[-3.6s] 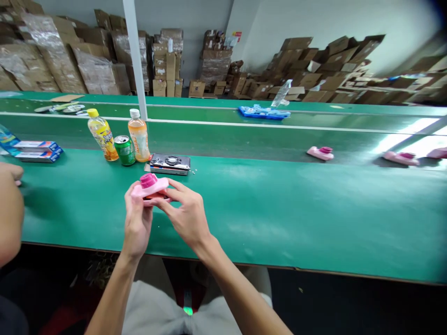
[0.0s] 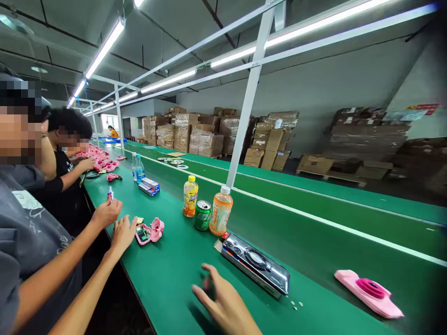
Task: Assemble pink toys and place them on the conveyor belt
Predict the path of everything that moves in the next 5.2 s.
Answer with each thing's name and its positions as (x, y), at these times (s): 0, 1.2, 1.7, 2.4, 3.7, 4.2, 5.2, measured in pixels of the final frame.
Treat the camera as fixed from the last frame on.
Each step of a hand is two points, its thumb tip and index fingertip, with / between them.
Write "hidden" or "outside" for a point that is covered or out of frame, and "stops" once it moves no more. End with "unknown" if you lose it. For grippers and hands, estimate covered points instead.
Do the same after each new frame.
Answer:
pink toy camera: (148, 233) outside outside outside outside outside outside
left hand: (139, 218)/(137, 218) (235, 330)/(233, 330) outside outside outside outside outside
right hand: (196, 284)/(199, 269) outside (237, 328)/outside outside unknown

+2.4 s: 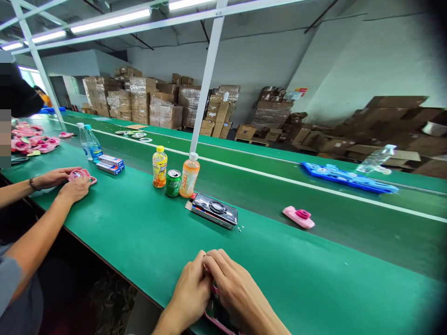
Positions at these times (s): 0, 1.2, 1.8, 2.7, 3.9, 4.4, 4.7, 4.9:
pink toy camera: (218, 312) (226, 285) (227, 276) (216, 273) (221, 276) (226, 299) (219, 294) (230, 296)
left hand: (212, 266)/(215, 270) (211, 270)/(201, 286) (221, 288)/(215, 265) (193, 285)/(202, 281) (198, 308)/(209, 295) (198, 310)/(206, 300) (184, 285)/(187, 265) (188, 260)/(192, 238)

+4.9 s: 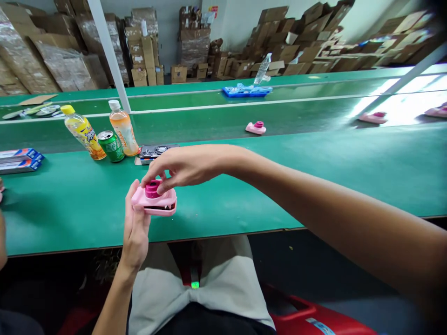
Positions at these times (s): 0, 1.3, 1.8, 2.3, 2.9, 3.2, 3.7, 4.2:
pink toy camera: (154, 198) (175, 172) (219, 117) (226, 120) (224, 116) stops
pink toy camera: hidden hidden hidden hidden hidden hidden (97, 202) (115, 207)
left hand: (136, 199)/(139, 182) (155, 192)/(153, 186) (165, 193)/(159, 184) unknown
right hand: (157, 192)/(145, 195) (170, 201)/(175, 193) (215, 139)/(217, 136) (217, 133)/(229, 122) (210, 163)/(215, 166) (197, 179)/(197, 181) (181, 212)/(169, 204) (133, 205)/(135, 194)

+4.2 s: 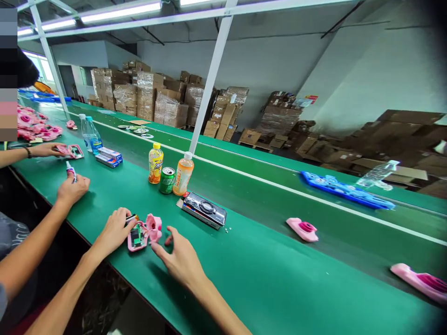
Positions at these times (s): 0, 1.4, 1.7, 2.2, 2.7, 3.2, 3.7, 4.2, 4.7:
pink toy camera: (142, 234) (183, 285) (189, 272) (192, 269) (194, 267) (193, 262) (192, 264) (194, 269) (195, 277)
left hand: (137, 217)/(132, 220) (172, 254)/(178, 257) (169, 246)/(173, 246) unknown
right hand: (158, 245)/(164, 234) (179, 253)/(174, 257) outside unknown

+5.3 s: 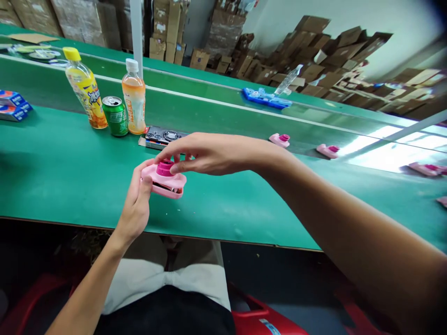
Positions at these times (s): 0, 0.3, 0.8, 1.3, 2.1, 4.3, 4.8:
pink toy camera: (164, 180) (156, 169) (167, 169) (171, 179) (229, 125) (253, 128) (253, 129)
left hand: (146, 171)/(154, 161) (137, 163)/(143, 155) (153, 163)/(155, 160) (161, 178)/(158, 171) (186, 194)/(186, 181) unknown
right hand: (167, 169)/(157, 169) (161, 179)/(172, 173) (169, 178)/(173, 174) (177, 192)/(179, 183) (226, 131)/(227, 134) (226, 144)/(232, 135) (247, 132)/(250, 130)

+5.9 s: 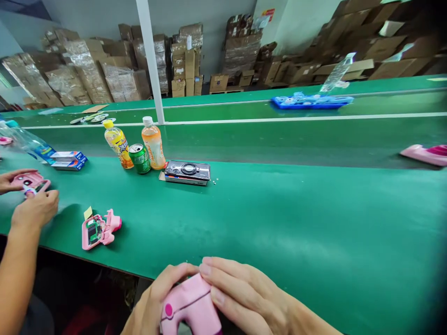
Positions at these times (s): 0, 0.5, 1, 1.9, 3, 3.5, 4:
pink toy camera: (190, 307) (279, 159) (298, 146) (309, 156) stops
pink toy camera: (100, 230) (115, 225) (123, 223) (143, 267) (135, 236) (152, 249) (171, 265)
yellow adhesive backing paper: (88, 213) (102, 208) (109, 205) (124, 239) (111, 244) hidden hidden
right hand: (237, 313)/(204, 292) (273, 167)/(281, 159) (286, 149)/(310, 148) (151, 236)/(139, 229) (144, 240)/(144, 236) unknown

